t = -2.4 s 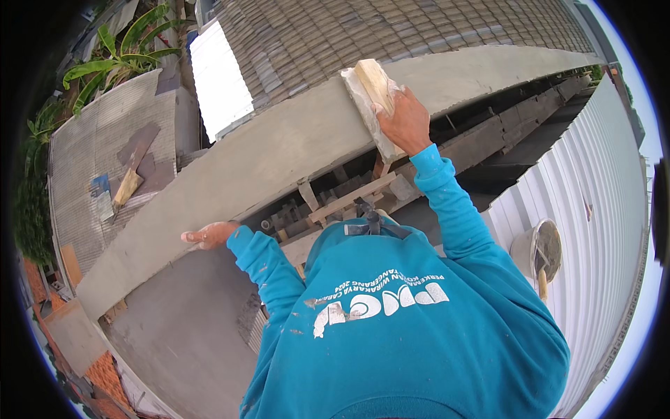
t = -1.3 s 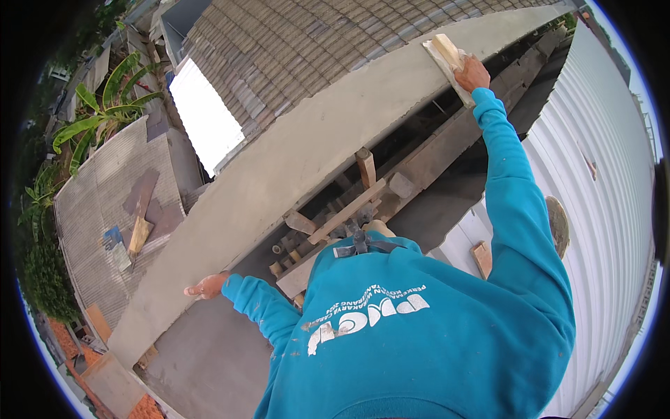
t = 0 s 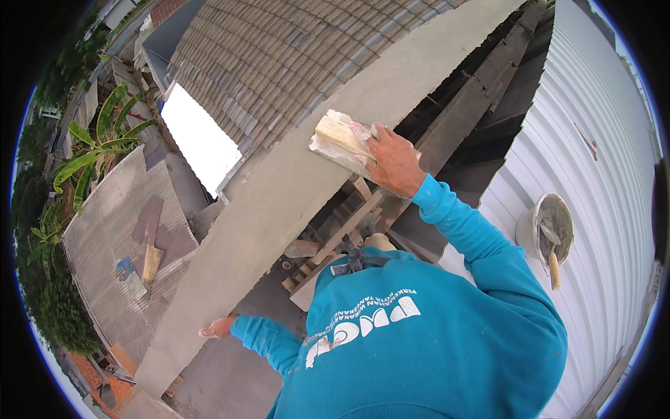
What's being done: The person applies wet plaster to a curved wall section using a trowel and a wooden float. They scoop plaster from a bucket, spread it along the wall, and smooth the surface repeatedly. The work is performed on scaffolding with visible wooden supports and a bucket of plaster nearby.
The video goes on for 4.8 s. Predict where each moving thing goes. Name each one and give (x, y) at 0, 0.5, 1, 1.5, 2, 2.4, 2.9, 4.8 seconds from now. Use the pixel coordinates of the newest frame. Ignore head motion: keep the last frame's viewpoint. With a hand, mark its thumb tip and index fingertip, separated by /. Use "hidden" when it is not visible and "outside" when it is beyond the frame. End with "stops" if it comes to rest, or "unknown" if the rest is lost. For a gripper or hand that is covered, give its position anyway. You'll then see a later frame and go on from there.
wooden plastering float: (359, 149) (405, 64) (429, 43) (418, 67) (377, 132) (438, 32) (454, 34) (415, 72)
right hand: (366, 163)/(369, 143) (407, 62)/(415, 52) (430, 42)/(437, 34) (425, 74)/(432, 64) (386, 136)/(387, 116) (438, 31)/(447, 26) (451, 32)/(459, 29) (415, 69)/(425, 61)

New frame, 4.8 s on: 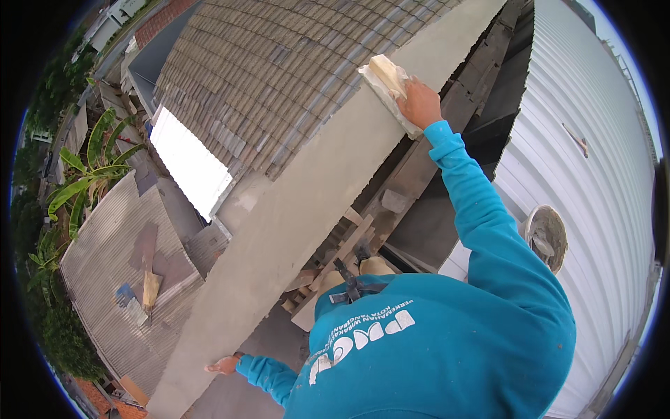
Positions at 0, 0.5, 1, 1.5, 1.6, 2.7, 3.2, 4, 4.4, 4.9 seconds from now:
wooden plastering float: (395, 94) (332, 146) (368, 116) (319, 226) (322, 205) (278, 202) (303, 169) (378, 166) (419, 159) (375, 150)
left hand: (200, 362)/(210, 356) (203, 358)/(209, 359) (204, 360)/(213, 354) (202, 359)/(215, 351) (201, 360)/(213, 351) (195, 355)/(212, 351) (194, 354)/(210, 349) (189, 350)/(196, 343) (202, 343)/(201, 339) (213, 338)/(209, 333)
right hand: (395, 91)/(405, 82) (337, 155)/(339, 119) (368, 115)/(382, 105) (327, 238)/(331, 217) (331, 218)/(333, 194) (285, 216)/(287, 188) (308, 175)/(314, 163) (387, 165)/(390, 145) (422, 157)/(421, 143) (376, 151)/(389, 120)

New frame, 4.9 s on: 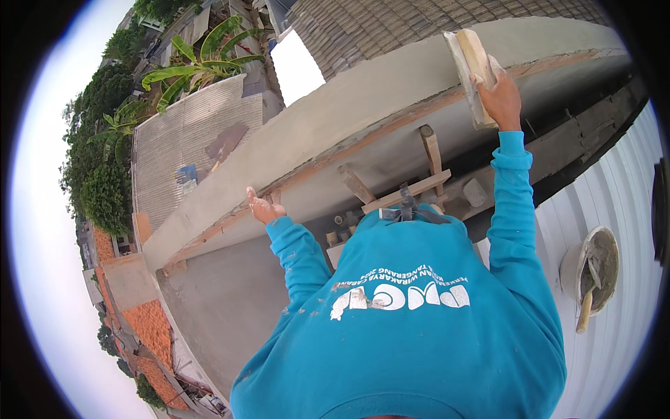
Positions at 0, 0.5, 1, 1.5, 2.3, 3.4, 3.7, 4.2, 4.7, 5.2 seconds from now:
wooden plastering float: (474, 78) (358, 98) (403, 74) (344, 131) (383, 96) (346, 115) (484, 52) (331, 135) (487, 41) (418, 70)
right hand: (474, 75)/(492, 60) (363, 102)/(367, 83) (409, 75)/(414, 60) (350, 142)/(350, 122) (390, 105)/(397, 91) (349, 120)/(361, 102) (478, 49)/(493, 49) (336, 141)/(343, 122) (489, 45)/(497, 40) (421, 72)/(435, 66)

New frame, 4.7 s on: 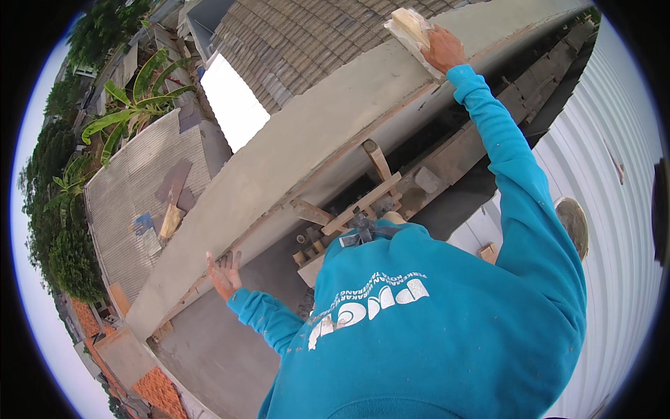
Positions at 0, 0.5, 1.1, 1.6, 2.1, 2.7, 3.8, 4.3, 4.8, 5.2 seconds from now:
wooden plastering float: (419, 42) (352, 92) (355, 73) (326, 107) (311, 119) (452, 37) (256, 176) (504, 128) (515, 194) (473, 173)
left hand: (207, 255)/(212, 254) (211, 255)/(215, 253) (206, 255)/(212, 249) (212, 254)/(215, 253) (209, 253)/(213, 248) (210, 252)/(214, 252) (215, 263)/(193, 270) (261, 217)/(221, 185) (250, 218)/(212, 185) (251, 209)/(211, 180)
right hand: (421, 46)/(429, 39) (355, 94)/(368, 83) (359, 75)/(372, 64) (325, 109)/(343, 100) (316, 127)/(317, 116) (450, 34)/(461, 33) (255, 179)/(263, 153) (516, 122)/(510, 115) (546, 179)/(546, 172) (496, 161)/(496, 158)

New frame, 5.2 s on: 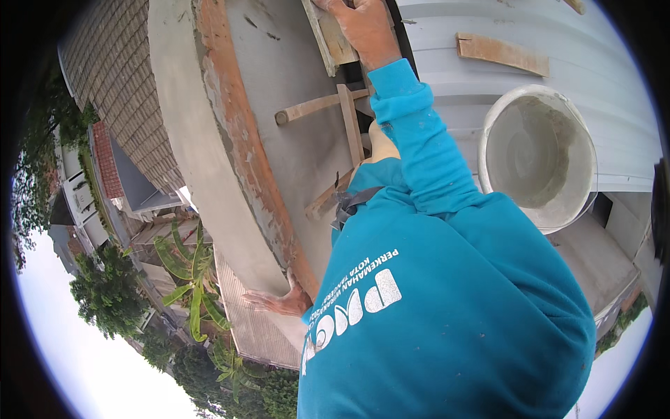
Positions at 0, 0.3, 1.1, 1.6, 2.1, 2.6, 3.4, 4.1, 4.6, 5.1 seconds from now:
wooden plastering float: (331, 29) (363, 56) (378, 65) (377, 58) (351, 57) (313, 68) (301, 88) (318, 80) (328, 75) (328, 79)
left hand: (287, 267)/(244, 292) (290, 269)/(247, 291) (327, 206)/(315, 195) (329, 201)/(323, 197) (329, 202)/(326, 198) (326, 203)/(324, 201) (323, 203)/(321, 203) (324, 196)/(320, 191) stops
right hand: outside (367, 46)/(358, 49) (378, 55)/(377, 56) (367, 66)/(380, 55) (351, 49)/(360, 38) (312, 77)/(319, 64) (307, 83)/(314, 65) (308, 77)/(310, 62) stops

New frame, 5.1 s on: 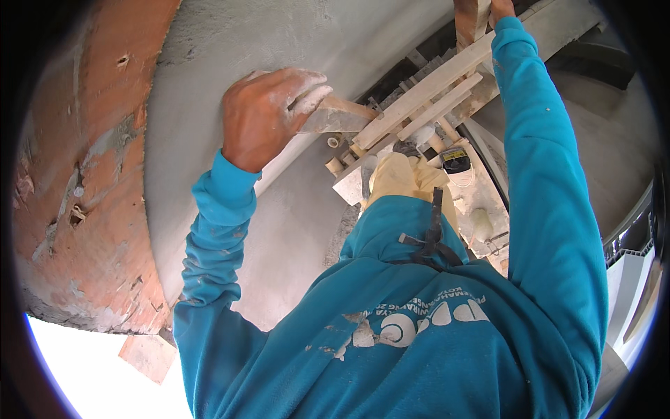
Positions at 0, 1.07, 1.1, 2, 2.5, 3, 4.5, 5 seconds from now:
wooden plastering float: (483, 17) (505, 88) (493, 97) (413, 176) (620, 125) hidden (66, 256) (79, 275)
left hand: (311, 98)/(318, 78) (326, 79)/(318, 59) (317, 84)/(306, 63) (186, 281)/(168, 278) (168, 271)/(157, 274) (161, 260)/(159, 273) (171, 223)/(163, 246) (169, 235)/(164, 256)
right hand: outside (506, 98)/(535, 94) (493, 111)/(522, 101) (429, 191)/(420, 168) (624, 177)/(630, 115) unknown

